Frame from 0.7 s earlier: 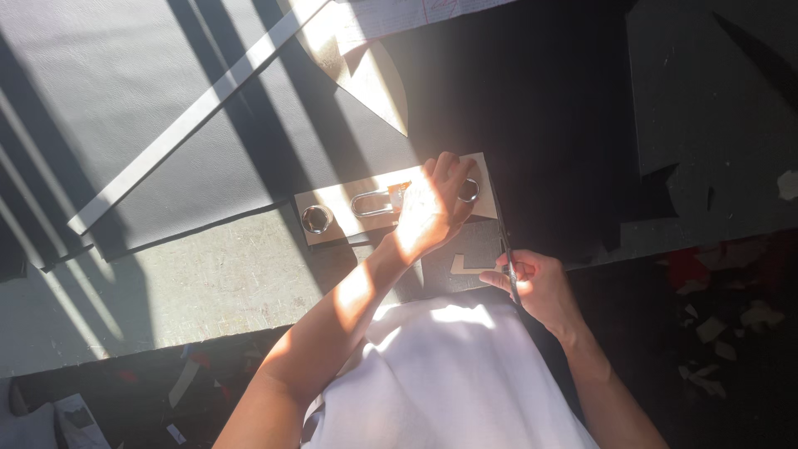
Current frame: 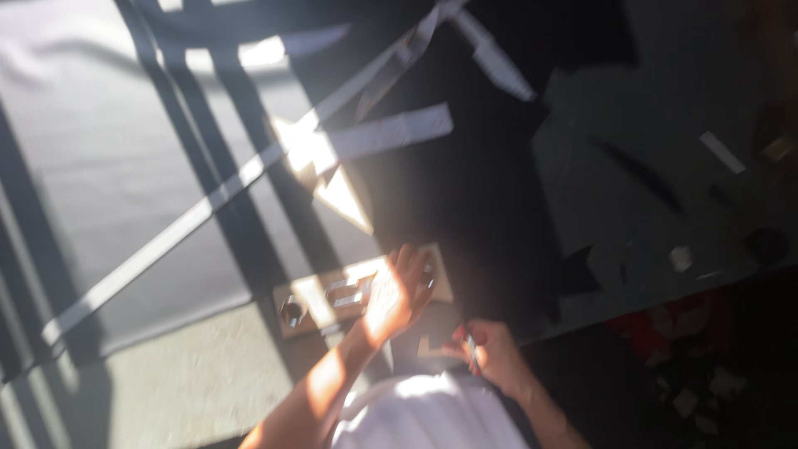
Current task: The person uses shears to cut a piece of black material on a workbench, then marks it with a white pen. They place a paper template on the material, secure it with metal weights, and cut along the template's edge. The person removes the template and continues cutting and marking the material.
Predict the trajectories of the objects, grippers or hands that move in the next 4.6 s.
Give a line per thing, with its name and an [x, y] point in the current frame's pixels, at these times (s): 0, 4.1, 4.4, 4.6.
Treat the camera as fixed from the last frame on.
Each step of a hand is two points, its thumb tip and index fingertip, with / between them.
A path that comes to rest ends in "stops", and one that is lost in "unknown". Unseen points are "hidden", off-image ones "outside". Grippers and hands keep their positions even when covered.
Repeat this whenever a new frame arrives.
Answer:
red and black handled shears: [469, 342] hidden [555, 224] [560, 224]
left hand: [429, 289]/[428, 255] [444, 234]/[438, 216] [466, 237]/[461, 222] [466, 243]/[464, 230]
right hand: [461, 346]/[457, 343] [575, 250]/[563, 246] [591, 252]/[582, 247] [597, 248]/[587, 241]

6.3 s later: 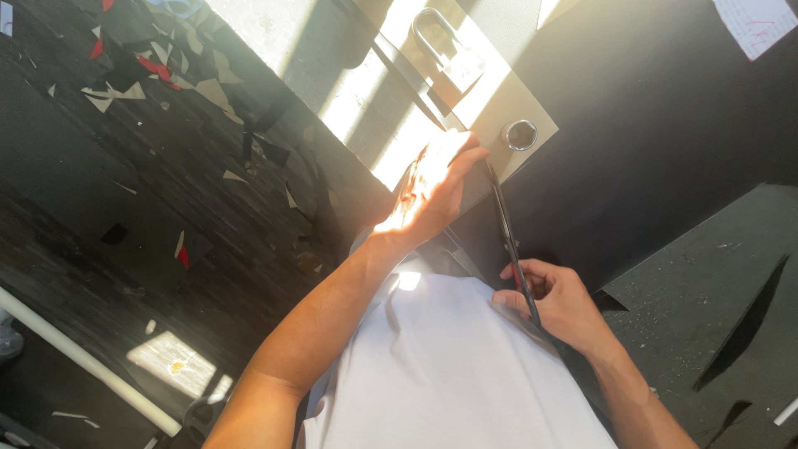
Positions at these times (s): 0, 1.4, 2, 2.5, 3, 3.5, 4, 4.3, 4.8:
red and black handled shears: [511, 249] [510, 225] [505, 204] [488, 180] [486, 171] [488, 173] [477, 172] [467, 166] [459, 156]
narrow offcut strip of black material: hidden [419, 130] [418, 135] [411, 133] [411, 136] [409, 134] [415, 149] [412, 152] [409, 153]
left hand: [455, 173]/[479, 150] [461, 173]/[459, 172] [459, 179]/[462, 182] [455, 180]/[460, 185] [456, 184]/[461, 193] [454, 180]/[459, 188] [462, 192]/[465, 202] [465, 196]/[466, 204] [468, 194]/[470, 207]
right hand: [497, 301]/[506, 288] [499, 276]/[508, 262] [501, 255]/[509, 239] [489, 234]/[500, 220] [485, 226]/[503, 216] [494, 229]/[510, 216] [489, 227]/[501, 215] [474, 223]/[496, 209] [458, 207]/[479, 199]

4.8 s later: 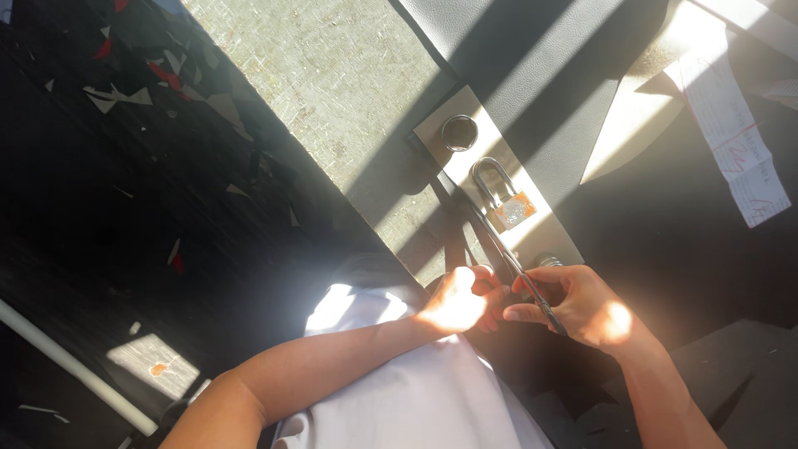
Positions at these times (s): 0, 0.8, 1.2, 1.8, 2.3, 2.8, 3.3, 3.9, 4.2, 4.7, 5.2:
red and black handled shears: [511, 259] [491, 239] [480, 236] [473, 228] [584, 273] [557, 311] [613, 270] [619, 262] [623, 244] [620, 220] [615, 199]
narrow offcut strip of black material: [454, 229] [445, 232] [439, 235] [439, 237] [220, 149] hidden hidden hidden hidden hidden hidden
left hand: [507, 290]/[503, 297] [507, 299]/[504, 299] [507, 302]/[509, 302] [506, 304]/[500, 314] [241, 213]/[222, 184] [587, 235]/[597, 182] [553, 231]/[585, 198] [546, 231]/[586, 207] [548, 235]/[585, 207] [549, 233]/[581, 206] [586, 232]/[591, 174]
right hand: [507, 315]/[520, 301] [493, 296]/[499, 286] [479, 287]/[481, 273] [456, 266]/[470, 251] [554, 318]/[550, 302] [573, 355]/[530, 332] [607, 312]/[600, 293] [607, 304]/[612, 287] [613, 288]/[617, 272] [610, 266]/[617, 253] [605, 249]/[614, 235]

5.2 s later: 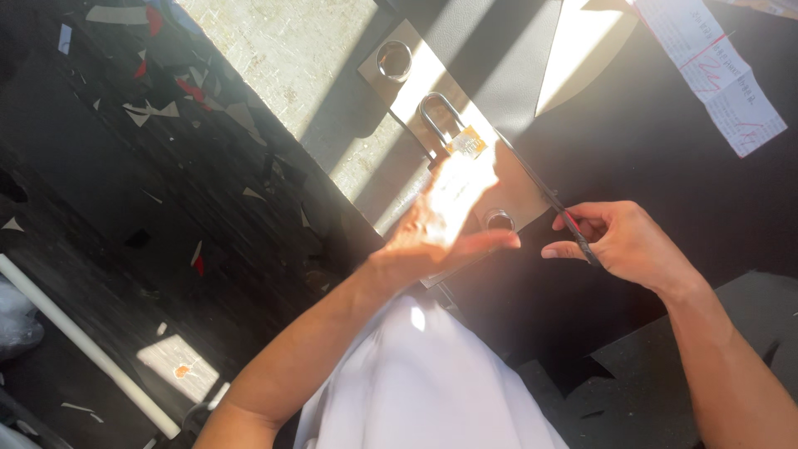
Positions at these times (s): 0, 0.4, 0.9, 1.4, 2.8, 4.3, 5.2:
red and black handled shears: [551, 200] [544, 190] [522, 169] [494, 146] [440, 76] [334, 84] [327, 64]
left hand: [507, 238]/[494, 178] [479, 177]/[457, 103] [475, 182]/[450, 112] [468, 183]/[445, 111] [464, 185]/[443, 113] [359, 38]/[405, 36] [356, 32]/[411, 9]
right hand: [543, 254]/[562, 238] [535, 245]/[552, 229] [520, 228]/[540, 211] [500, 209]/[522, 190] [466, 150]/[472, 129] [281, 159]/[290, 157] [276, 145]/[290, 147]

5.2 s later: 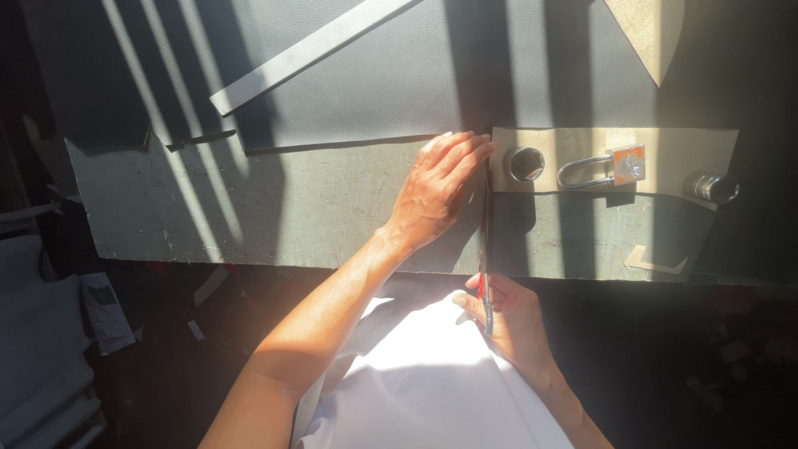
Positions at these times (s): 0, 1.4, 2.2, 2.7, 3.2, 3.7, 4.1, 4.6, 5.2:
red and black handled shears: [484, 256] [487, 230] outside outside outside stops
chrome socket weight: [526, 163] [526, 163] [524, 181] outside outside stops
chrome socket weight: [714, 188] [714, 188] [714, 188] [714, 188] [714, 188] [714, 188] [714, 188] outside outside
padlock: [606, 168] [606, 168] [606, 168] [606, 168] [606, 168] [615, 181] [660, 142] [726, 205] outside
left hand: [456, 185]/[488, 146] [455, 193]/[481, 137] [529, 195]/[550, 155] outside outside [623, 162]/[593, 136] [670, 163]/[649, 115] [755, 223]/[725, 170] outside
right hand: [456, 300]/[465, 292] [464, 265]/[471, 263] [707, 332]/[756, 312] outside outside outside outside [795, 200]/outside outside

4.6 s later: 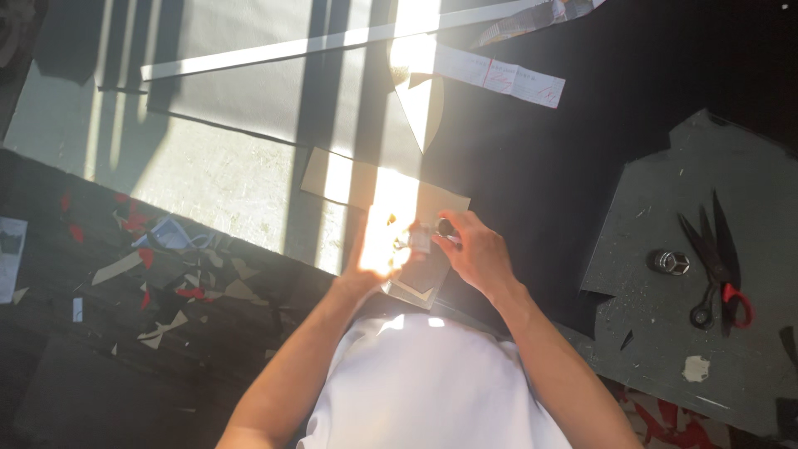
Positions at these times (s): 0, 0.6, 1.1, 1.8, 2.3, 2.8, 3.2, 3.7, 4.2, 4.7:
chrome socket weight: [445, 227] [660, 308] [638, 302] [598, 291] stops
padlock: [409, 239] [606, 281] [582, 276] stops
white pen: [727, 310] [673, 325] [639, 286] [456, 233] [374, 209] [382, 213] [400, 227] [421, 263] [424, 258] [438, 244]
curved template, tan on one side and black on the other: [387, 195] [387, 195] [381, 195] [277, 175] [222, 162] stops
left hand: [424, 254]/[410, 217] [598, 289]/[603, 263] [450, 228]/[432, 215] [250, 185]/[245, 183] [361, 206]/[367, 178] [356, 212]/[367, 181] [352, 207]/[364, 178] [398, 257]/[403, 225] [410, 267]/[418, 229] [414, 266]/[420, 227]
right hand: [436, 238]/[444, 212] [643, 306]/[667, 299] [619, 287]/[643, 266] [447, 225]/[440, 219] [373, 208]/[373, 196] [378, 213]/[377, 204] [402, 225]/[403, 220] [416, 262]/[413, 249] [423, 264]/[414, 252] [431, 252]/[424, 241]

